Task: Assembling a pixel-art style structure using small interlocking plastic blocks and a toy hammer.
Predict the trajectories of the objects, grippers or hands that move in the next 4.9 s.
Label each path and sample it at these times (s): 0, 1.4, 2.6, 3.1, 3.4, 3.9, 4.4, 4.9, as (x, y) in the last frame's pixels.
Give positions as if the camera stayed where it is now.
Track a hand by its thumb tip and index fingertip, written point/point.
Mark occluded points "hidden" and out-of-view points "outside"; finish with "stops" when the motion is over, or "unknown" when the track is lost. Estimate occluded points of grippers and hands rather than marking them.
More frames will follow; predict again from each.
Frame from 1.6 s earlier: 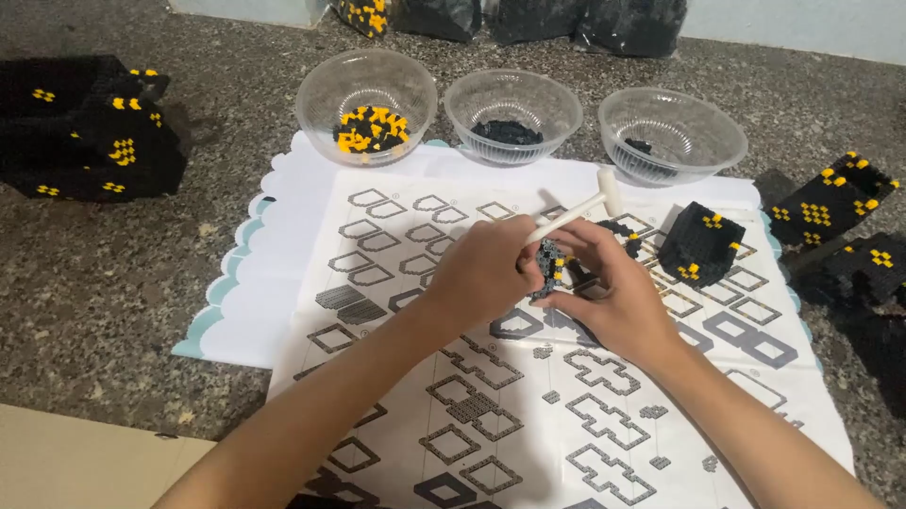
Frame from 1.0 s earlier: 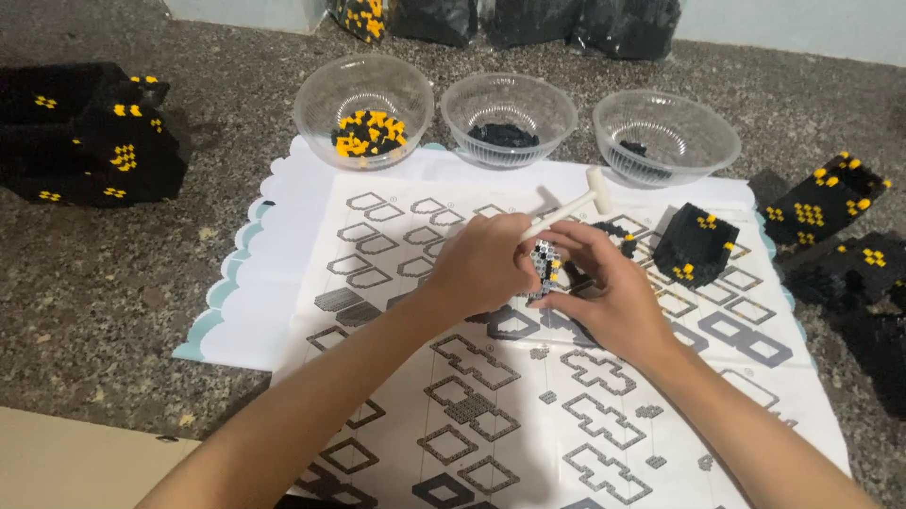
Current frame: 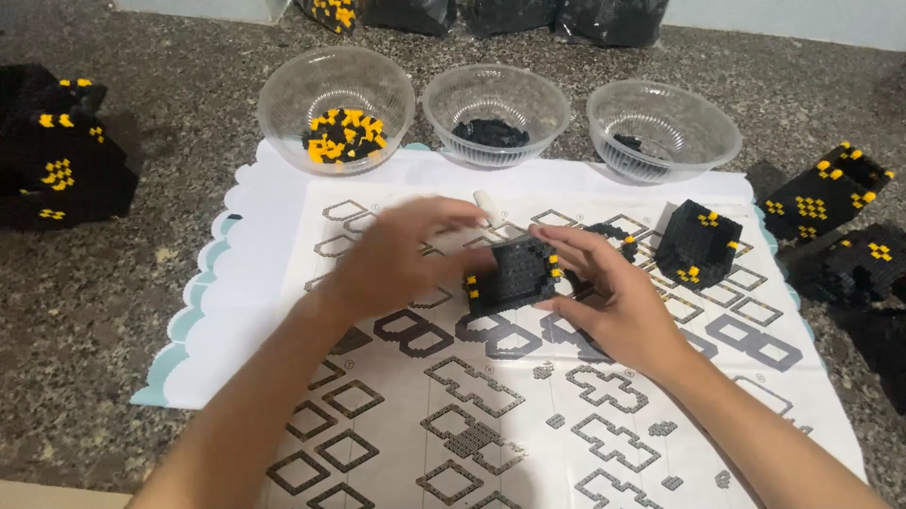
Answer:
small white toy hammer: (474, 213) (474, 213) (474, 213) (474, 213) (474, 217) (609, 231) (622, 230) (620, 229)
black and yellow hollow block box: (512, 276) (540, 269) (493, 265) (495, 305) stops
thin black and yellow block frame: (606, 242) (606, 242) (606, 242) (602, 265) (590, 266) (596, 265) stops
left hand: (485, 259)/(484, 215) (543, 344)/(546, 239) (473, 240)/(490, 196) (489, 254)/(487, 235) (430, 226)/(440, 210) (548, 229)/(554, 224) (553, 226)/(556, 225) (550, 220)/(555, 221)
right hand: (542, 311)/(539, 229) (576, 275)/(567, 246) (649, 224)/(632, 209) (618, 247)/(614, 221) (595, 257)/(607, 215) (599, 295)/(620, 195) (600, 297)/(629, 195) (600, 297)/(631, 194)

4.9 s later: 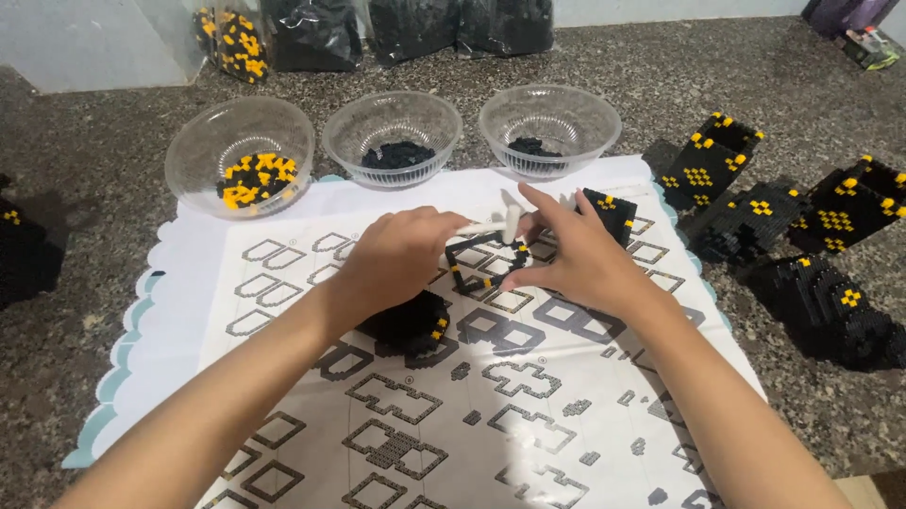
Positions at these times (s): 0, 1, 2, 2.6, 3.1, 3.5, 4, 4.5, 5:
small white toy hammer: (488, 226) (459, 193) (498, 233) (489, 243) (459, 249) (422, 210) (417, 211) (400, 224) (393, 226)
thin black and yellow block frame: (487, 262) (483, 245) (488, 244) (483, 244) (484, 246) (475, 241) (469, 240) (483, 236) (442, 244)
left hand: (451, 226)/(460, 226) (421, 203)/(444, 196) (460, 235)/(477, 233) (449, 247)/(471, 243) (422, 238)/(440, 234) (389, 221)/(408, 214) (384, 221)/(402, 208) (370, 230)/(381, 222) (413, 240)/(420, 202)
right hand: (503, 290)/(520, 190) (491, 281)/(516, 192) (538, 255)/(519, 194) (536, 254)/(515, 198) (536, 253)/(517, 203) (500, 259)/(507, 195) (488, 269)/(501, 196) (494, 260)/(491, 217) (461, 283)/(458, 252)

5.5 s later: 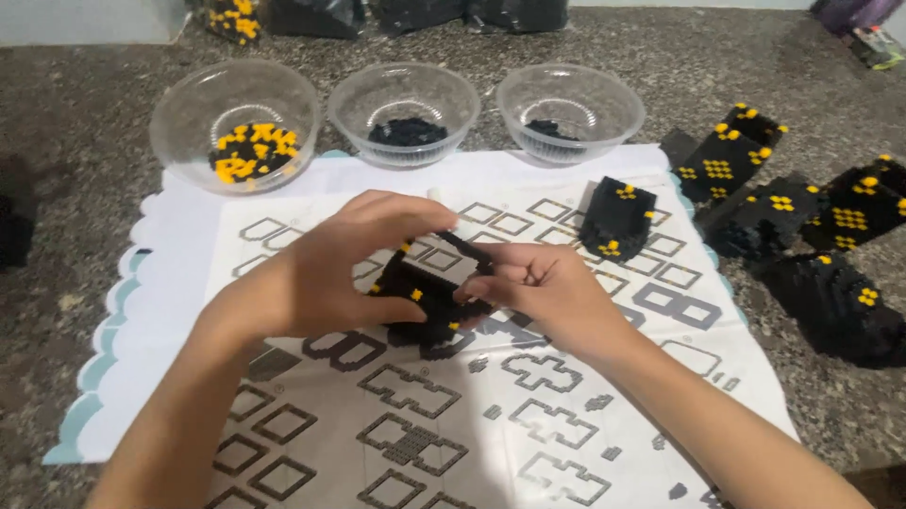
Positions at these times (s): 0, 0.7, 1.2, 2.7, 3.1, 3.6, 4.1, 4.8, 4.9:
small white toy hammer: (435, 195) (435, 195) (435, 195) (391, 192) (467, 241) (467, 252) (443, 208) (391, 168) (408, 193)
black and yellow hollow block box: (420, 303) (414, 308) (414, 306) (476, 236) (473, 232) (472, 232) (477, 237) (473, 231) (471, 232)
thin black and yellow block frame: (435, 269) (412, 300) (413, 298) hidden hidden hidden hidden hidden hidden
left hand: (424, 314)/(453, 224) (392, 336)/(434, 271) (392, 334)/(426, 274) (343, 202)/(358, 222) (438, 248)/(442, 271) (432, 252)/(440, 265) (401, 207)/(416, 221) (363, 181)/(379, 213) (375, 199)/(392, 221)
right hand: (470, 286)/(455, 284) (451, 368)/(440, 264) (447, 348)/(433, 276) (488, 286)/(486, 255) (489, 285)/(483, 250) (491, 283)/(487, 246) (488, 288)/(481, 223) (491, 272)/(486, 252) (491, 270)/(487, 252)

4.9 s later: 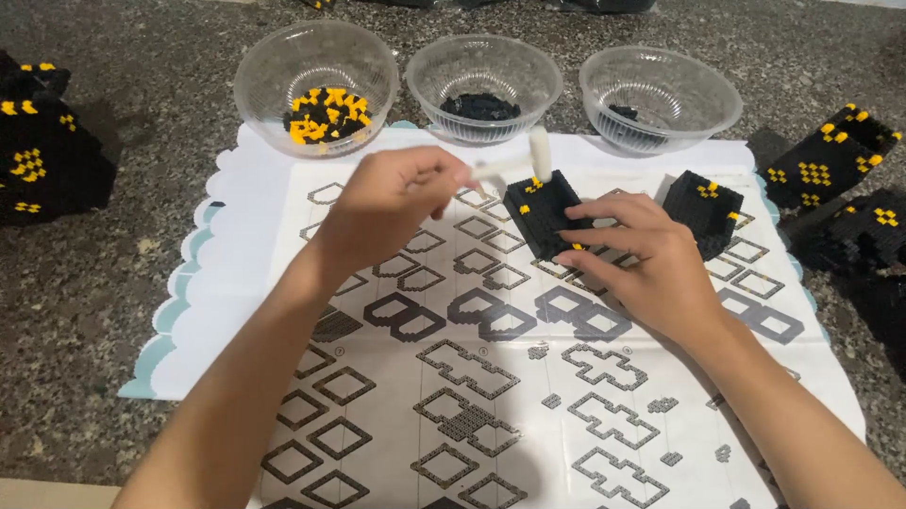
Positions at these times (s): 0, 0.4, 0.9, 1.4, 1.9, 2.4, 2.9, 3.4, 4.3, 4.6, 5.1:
small white toy hammer: (508, 164) (499, 148) (488, 125) (538, 215) (497, 137) (488, 172) (510, 201) (512, 228) (488, 186) (495, 202) (500, 191)
black and yellow hollow block box: (546, 215) (546, 215) (547, 217) (547, 219) (547, 217) (536, 231) (537, 231) (538, 231) (538, 227) (542, 228) (548, 224)
left hand: (461, 170)/(471, 195) (450, 159)/(463, 179) (445, 142)/(463, 160) (489, 205)/(503, 224) (447, 153)/(467, 167) (444, 168)/(457, 182) (464, 195)/(467, 215) (475, 220)/(468, 240) (450, 189)/(451, 206) (453, 199)/(459, 217) (458, 190)/(464, 207)
right hand: (564, 256)/(562, 237) (565, 259)/(563, 235) (556, 260)/(558, 237) (556, 263)/(564, 236) (555, 264)/(557, 237) (533, 280)/(538, 249) (537, 281)/(537, 251) (539, 282)/(541, 251) (542, 282)/(549, 250) (546, 269)/(560, 253) (560, 258)/(556, 243)

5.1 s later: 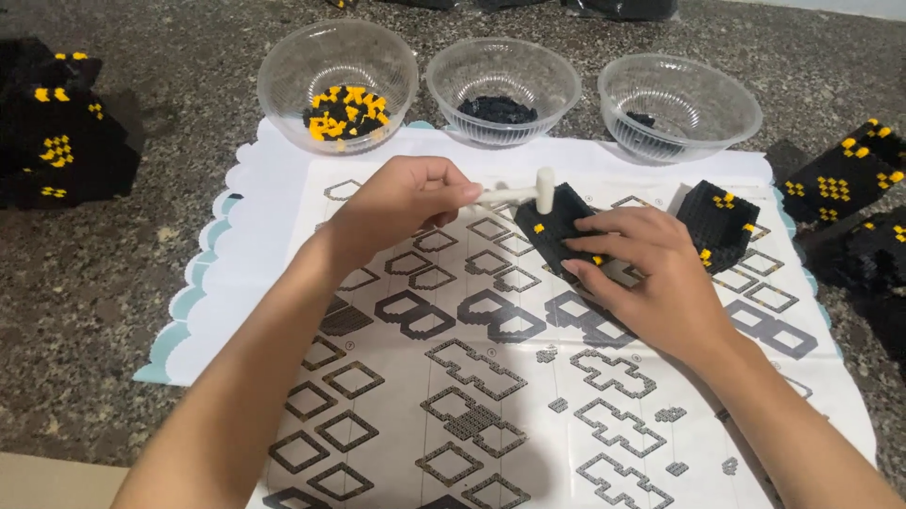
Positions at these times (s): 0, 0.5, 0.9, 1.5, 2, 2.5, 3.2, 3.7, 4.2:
small white toy hammer: (515, 194) (530, 215) (523, 214) (501, 183) (505, 212) (506, 199) (522, 183) (540, 236) (526, 224)
left hand: (473, 191)/(478, 209) (485, 204)/(487, 225) (476, 204)/(484, 223) (459, 184)/(465, 197) (462, 202)/(469, 221) (467, 196)/(470, 210) (480, 187)/(484, 205) (507, 226)/(499, 242) (485, 212)/(487, 228)
right hand: (572, 264)/(568, 248) (586, 264)/(575, 244) (577, 274)/(570, 216) (572, 269)/(555, 240) (576, 271)/(557, 246) (593, 267)/(570, 245) (554, 290)/(552, 244) (584, 262)/(571, 236) (591, 260)/(573, 238)

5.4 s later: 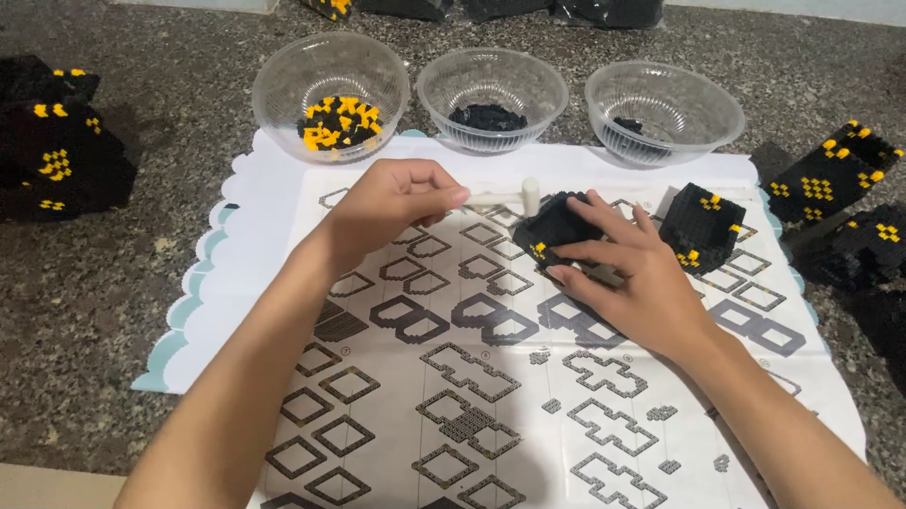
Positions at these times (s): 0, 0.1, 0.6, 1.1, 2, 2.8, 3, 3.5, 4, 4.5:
small white toy hammer: (503, 198) (503, 208) (507, 219) (484, 156) (523, 218) (506, 219) (503, 209) (502, 185) (504, 195) (516, 209)
black and yellow hollow block box: (558, 230) (557, 231) (557, 226) (567, 226) (558, 233) (551, 234) (554, 235) (553, 244) (552, 252) (556, 262)
left hand: (464, 197)/(465, 207) (468, 199)/(468, 216) (467, 211)/(471, 228) (448, 160)/(438, 185) (489, 210)/(470, 237) (476, 212)/(463, 237) (475, 204)/(461, 228) (463, 191)/(469, 202) (465, 195)/(471, 210) (478, 207)/(482, 223)
right hand: (555, 275)/(553, 258) (556, 276)/(554, 259) (566, 273)/(562, 258) (602, 275)/(570, 246) (556, 278)/(586, 168) (543, 285)/(548, 211) (547, 284)/(550, 215) (551, 279)/(557, 258) (553, 279)/(556, 275) (559, 272)/(561, 278)

